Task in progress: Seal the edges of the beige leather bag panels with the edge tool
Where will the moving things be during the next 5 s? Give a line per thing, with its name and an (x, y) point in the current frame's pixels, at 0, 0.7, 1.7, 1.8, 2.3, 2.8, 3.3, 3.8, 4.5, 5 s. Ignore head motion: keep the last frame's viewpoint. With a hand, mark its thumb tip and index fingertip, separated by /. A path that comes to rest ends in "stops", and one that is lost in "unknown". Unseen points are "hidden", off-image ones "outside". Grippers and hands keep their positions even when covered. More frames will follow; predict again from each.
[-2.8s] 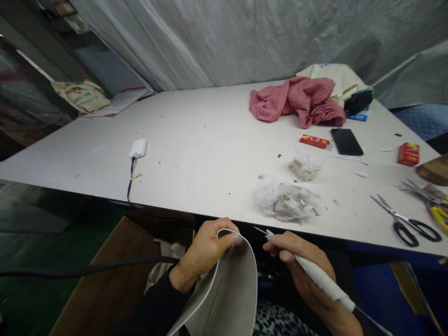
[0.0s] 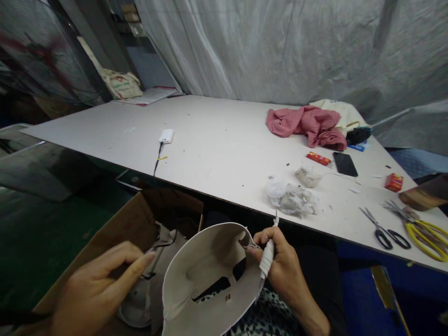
beige leather bag panel: (210, 280) (232, 262) (262, 232) (265, 233) (268, 238) (268, 243) (269, 246) (265, 238) (255, 231) (256, 233)
white-wrapped edge tool: (267, 257) (278, 239) (338, 220) (336, 219) (332, 215) (320, 218) (312, 213) (350, 221) (326, 213) (327, 211)
right hand: (250, 247)/(260, 247) (266, 226)/(271, 230) (315, 205)/(312, 206) (313, 204)/(310, 205) (312, 202)/(309, 205) (298, 210)/(291, 221) (291, 209)/(290, 224) (324, 207)/(315, 212) (306, 200)/(303, 204) (302, 204)/(296, 211)

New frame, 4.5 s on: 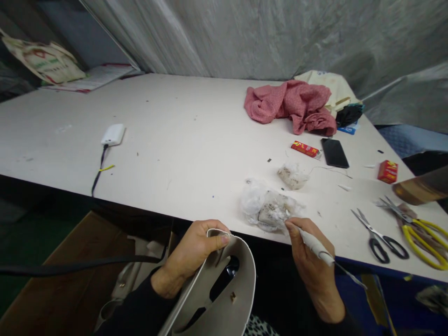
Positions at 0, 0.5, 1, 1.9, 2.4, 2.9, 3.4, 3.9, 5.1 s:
beige leather bag panel: (217, 287) (217, 294) (217, 300) (211, 305) (191, 333) outside outside outside outside
white-wrapped edge tool: (314, 245) (316, 256) (291, 252) (268, 322) (292, 298) outside outside outside (341, 322)
left hand: (232, 238)/(228, 239) (237, 248)/(231, 247) (236, 254)/(232, 254) (233, 246)/(228, 245) (220, 242)/(215, 243) (191, 263)/(187, 260) outside outside (233, 317)/(234, 313)
right hand: (288, 224)/(285, 226) (280, 241)/(273, 250) (257, 245)/(252, 256) (239, 281)/(236, 275) (263, 263)/(253, 251) (241, 300)/(245, 283) outside outside (305, 278)/(289, 253)

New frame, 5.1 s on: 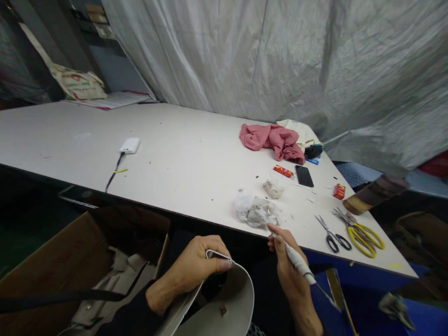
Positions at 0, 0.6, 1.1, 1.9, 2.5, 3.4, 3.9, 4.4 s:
beige leather bag panel: (217, 301) (229, 274) (229, 272) (226, 277) (225, 278) (216, 294) (206, 322) (203, 331)
white-wrapped edge tool: (297, 260) (290, 229) (286, 224) (281, 249) (267, 230) (269, 260) (242, 276) (244, 283)
left hand: (230, 265)/(231, 265) (237, 252)/(236, 254) (239, 248)/(238, 250) (242, 248)/(240, 249) (240, 251)/(238, 250) (233, 252)/(231, 252) (230, 262)/(229, 265) (225, 265)/(227, 266)
right hand: (277, 237)/(268, 228) (276, 218)/(273, 219) (272, 214)/(270, 217) (258, 241)/(252, 247) (247, 228)/(245, 240) (252, 239)/(248, 234) (223, 263)/(233, 268) (228, 269)/(227, 267)

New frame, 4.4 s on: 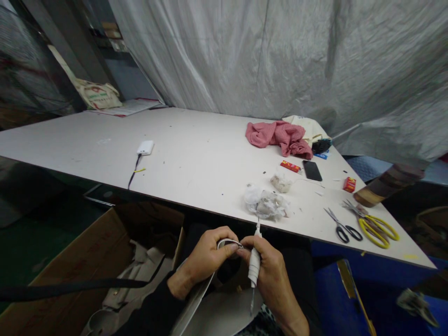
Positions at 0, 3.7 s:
beige leather bag panel: (221, 299) (150, 298)
left hand: (238, 246)/(239, 247) (130, 308)/(137, 297)

